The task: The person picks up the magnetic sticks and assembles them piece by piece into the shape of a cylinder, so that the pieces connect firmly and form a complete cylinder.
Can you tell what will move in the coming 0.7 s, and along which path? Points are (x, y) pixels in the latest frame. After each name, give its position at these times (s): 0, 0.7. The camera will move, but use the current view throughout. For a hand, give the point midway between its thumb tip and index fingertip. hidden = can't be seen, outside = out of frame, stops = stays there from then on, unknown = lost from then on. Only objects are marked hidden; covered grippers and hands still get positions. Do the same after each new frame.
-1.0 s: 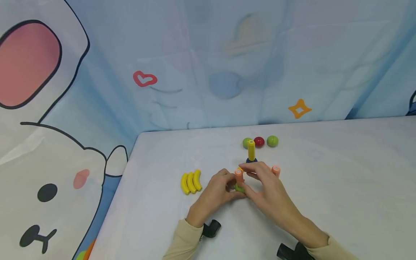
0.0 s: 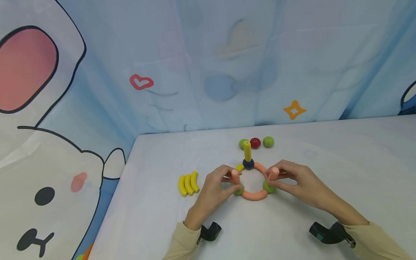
left hand: (251, 180) (252, 190)
right hand: (278, 181) (293, 155)

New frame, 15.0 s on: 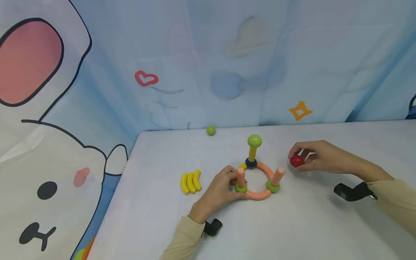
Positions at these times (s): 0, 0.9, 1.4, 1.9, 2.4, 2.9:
red magnetic ball: (297, 161) (284, 166) stops
left hand: (257, 190) (258, 189) (258, 189) (258, 190) (257, 191) (226, 147)
right hand: (301, 163) (287, 173) (289, 174) (298, 168) (288, 183) (281, 186)

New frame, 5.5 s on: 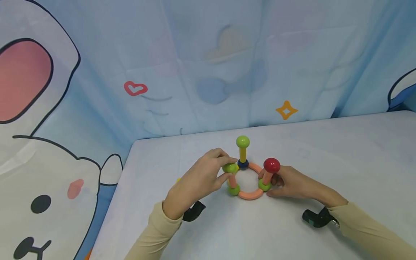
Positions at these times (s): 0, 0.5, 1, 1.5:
left hand: (244, 167) (226, 157) (211, 176) (208, 178)

